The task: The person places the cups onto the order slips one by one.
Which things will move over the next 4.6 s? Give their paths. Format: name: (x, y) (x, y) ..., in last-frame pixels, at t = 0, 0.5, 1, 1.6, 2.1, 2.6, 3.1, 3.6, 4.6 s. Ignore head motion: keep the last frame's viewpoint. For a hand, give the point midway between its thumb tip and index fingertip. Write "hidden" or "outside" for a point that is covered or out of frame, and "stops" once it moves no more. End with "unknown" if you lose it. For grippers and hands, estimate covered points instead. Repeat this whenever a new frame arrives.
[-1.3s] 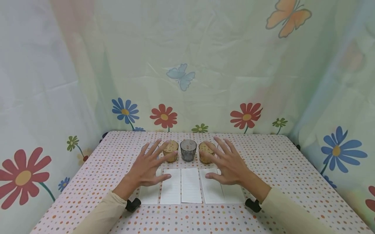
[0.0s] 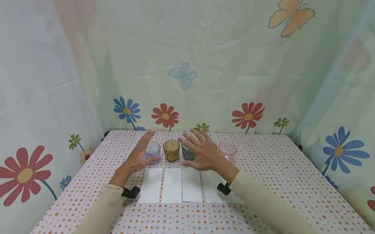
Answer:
left hand: (165, 144) (159, 143) (156, 144) (154, 148) (153, 147) (154, 148) (155, 148) (155, 148) (156, 152)
right hand: (188, 151) (180, 149) (171, 150) (161, 148) (159, 148) (159, 149) (159, 149) (159, 148) (158, 152)

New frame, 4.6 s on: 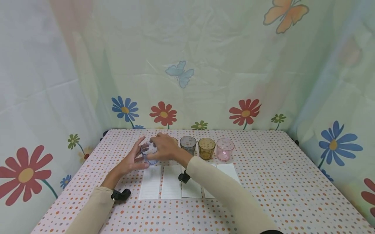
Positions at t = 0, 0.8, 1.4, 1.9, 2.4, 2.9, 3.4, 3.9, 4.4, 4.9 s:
blue translucent cup: (149, 153) (149, 163) (149, 171) stops
left hand: (155, 150) (156, 158) (156, 163) (156, 165) (158, 165) (162, 168) (163, 172) stops
right hand: (157, 149) (156, 161) (156, 167) (155, 170) (155, 168) (161, 161) (167, 149) (171, 142) (172, 141) (173, 144)

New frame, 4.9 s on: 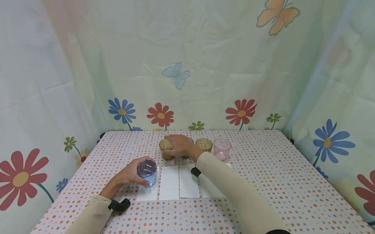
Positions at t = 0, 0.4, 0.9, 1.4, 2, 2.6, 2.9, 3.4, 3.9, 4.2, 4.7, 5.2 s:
amber translucent cup: (167, 150) (167, 149) (167, 149) (167, 150) (167, 148) (167, 146) (166, 147) (165, 153) (166, 162) (167, 167) (167, 171) (168, 173)
right hand: (171, 145) (171, 145) (171, 146) (171, 146) (171, 144) (171, 142) (170, 144) (169, 151) (171, 159) (171, 164) (171, 168) (172, 171)

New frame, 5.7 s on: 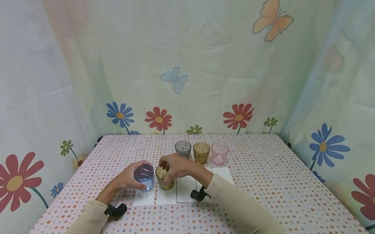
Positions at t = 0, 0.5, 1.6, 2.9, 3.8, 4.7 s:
right hand: (169, 176) (169, 176) (177, 145) (183, 139) (185, 147) (182, 145)

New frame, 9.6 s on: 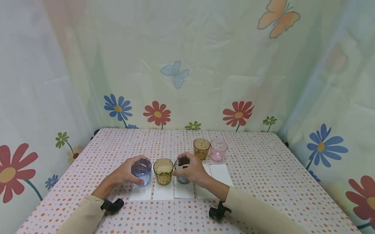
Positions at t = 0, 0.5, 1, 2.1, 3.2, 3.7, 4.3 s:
right hand: (183, 166) (184, 168) (184, 168) (192, 147) (207, 139) (206, 139) (205, 138)

